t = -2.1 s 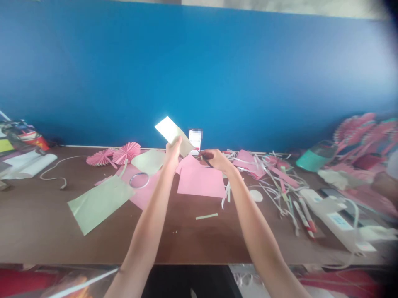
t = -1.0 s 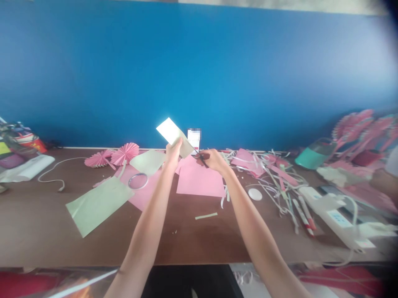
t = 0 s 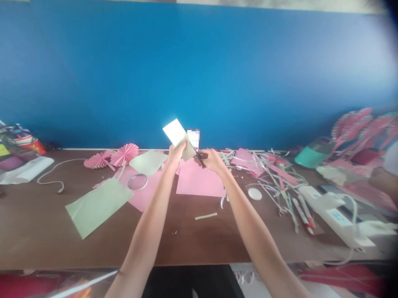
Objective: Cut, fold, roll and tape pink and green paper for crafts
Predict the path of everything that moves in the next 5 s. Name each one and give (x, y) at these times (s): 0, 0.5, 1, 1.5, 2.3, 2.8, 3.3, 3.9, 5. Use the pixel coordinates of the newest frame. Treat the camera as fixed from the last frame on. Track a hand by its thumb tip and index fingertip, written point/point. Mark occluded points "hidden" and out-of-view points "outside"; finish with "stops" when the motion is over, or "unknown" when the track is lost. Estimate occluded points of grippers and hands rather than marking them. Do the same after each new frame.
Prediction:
small pale green paper piece: (179, 138) (177, 138) (177, 139) (180, 140) (181, 144) (183, 144) (182, 147) (185, 147) (184, 154)
scissors: (198, 154) (197, 154) (196, 155) (198, 154) (197, 154) (198, 153) (196, 154) (198, 154) (208, 150)
right hand: (194, 160)/(194, 158) (192, 161)/(193, 158) (193, 161)/(193, 160) (194, 160)/(193, 157) (197, 160)/(193, 158) (199, 159)/(194, 155) (197, 161)/(193, 157) (198, 159)/(194, 156) (203, 154)/(204, 152)

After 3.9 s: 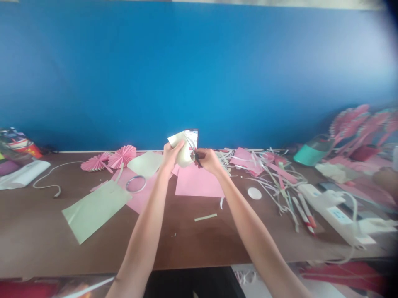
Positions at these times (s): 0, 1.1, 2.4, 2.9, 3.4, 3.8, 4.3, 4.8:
small pale green paper piece: (182, 147) (183, 155) (189, 149) (173, 139) stops
scissors: (196, 154) (206, 150) (202, 148) (201, 155) stops
left hand: (185, 142)/(185, 143) (180, 146)/(178, 146) (192, 152)/(190, 143) (180, 146)/(171, 131) stops
right hand: (196, 159)/(192, 156) (201, 154)/(202, 152) (195, 153)/(198, 148) (197, 165)/(195, 158) stops

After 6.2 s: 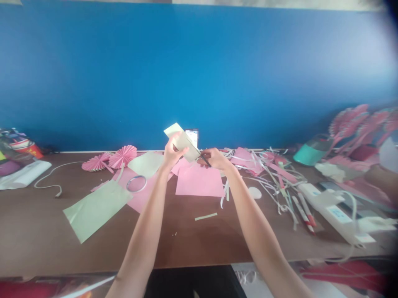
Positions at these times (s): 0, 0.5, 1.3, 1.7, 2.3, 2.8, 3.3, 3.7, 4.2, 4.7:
small pale green paper piece: (182, 142) (180, 142) (184, 144) (188, 146) (188, 147) (186, 149) (194, 153) stops
left hand: (188, 149)/(179, 132) (187, 148)/(179, 132) (186, 146)/(180, 132) (191, 148)/(182, 132) (190, 148)/(181, 132) (186, 144)/(179, 132) (193, 147)/(187, 134) stops
right hand: (196, 164)/(197, 160) (194, 163)/(196, 160) (196, 163)/(196, 159) (202, 161)/(196, 157) (201, 161)/(196, 158) (200, 162)/(194, 159) (205, 160)/(194, 153) stops

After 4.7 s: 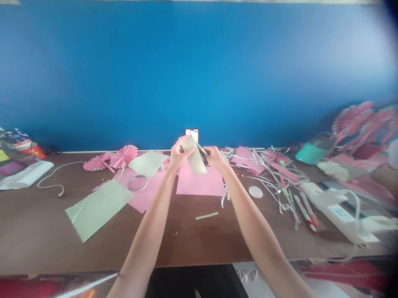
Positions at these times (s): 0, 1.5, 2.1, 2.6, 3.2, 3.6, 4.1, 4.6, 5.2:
small pale green paper piece: (194, 155) (171, 163) (165, 161) stops
scissors: (202, 151) (201, 152) (227, 163) hidden hidden hidden hidden hidden hidden
narrow pale paper strip: hidden hidden hidden hidden hidden hidden (198, 171) (201, 160) (206, 148)
left hand: (195, 149)/(190, 134) (184, 147)/(188, 153) (190, 152)/(190, 156) (204, 156)/(203, 160) (191, 173)/(188, 170) (186, 170)/(187, 167) (179, 157)/(177, 153) (191, 161)/(191, 160) (192, 161)/(194, 160)
right hand: (204, 158)/(199, 157) (196, 161)/(196, 157) (229, 166)/(230, 158) (223, 154)/(222, 155) (215, 169)/(213, 170) (213, 169)/(213, 172) (209, 173)/(206, 174) (209, 161)/(209, 164) (212, 148)/(216, 152)

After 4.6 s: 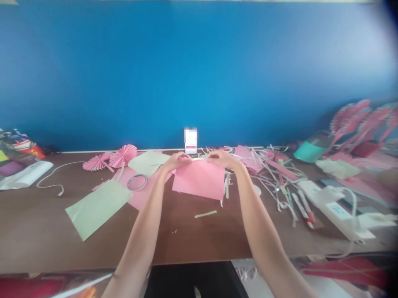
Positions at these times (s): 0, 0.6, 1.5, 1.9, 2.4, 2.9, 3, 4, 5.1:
narrow pale paper strip: (200, 159) (205, 147) (227, 133) (196, 149) (192, 152) (191, 153) (192, 153) (196, 158) (197, 160)
left hand: (190, 160)/(190, 159) (192, 160)/(193, 159) (188, 158)/(188, 154) (191, 154)/(189, 158) stops
right hand: (208, 161)/(208, 163) (210, 147)/(215, 151) (228, 130)/(225, 135) (200, 148)/(200, 149) (194, 152)/(195, 157) (195, 153)/(196, 159) stops

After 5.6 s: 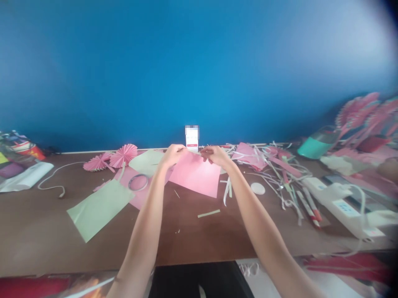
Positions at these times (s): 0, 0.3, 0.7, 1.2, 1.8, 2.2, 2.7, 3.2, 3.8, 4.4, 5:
pink paper sheet: (195, 174) (195, 174) (194, 177) (194, 178) (193, 174) (194, 172) (193, 171) (193, 169) (192, 164) stops
narrow pale paper strip: (200, 157) (200, 157) (191, 160) (190, 161) (192, 155) (191, 152) (190, 150) (190, 149) (188, 146) hidden hidden
left hand: (188, 150)/(188, 154) (187, 150)/(186, 156) (185, 155)/(184, 161) (183, 159)/(183, 164) (182, 152)/(185, 154) (182, 148)/(184, 150) (181, 147)/(183, 148) (180, 146)/(183, 149) (179, 144)/(179, 141) (185, 148)/(189, 149) (181, 147)/(185, 150)
right hand: (202, 154)/(200, 155) (202, 156)/(200, 156) (198, 161)/(196, 159) (199, 165)/(197, 163) (202, 158)/(198, 157) (202, 155)/(198, 155) (201, 153)/(198, 155) (202, 152)/(199, 156) (203, 149)/(200, 152) (202, 149)/(195, 149) (203, 148)/(198, 149)

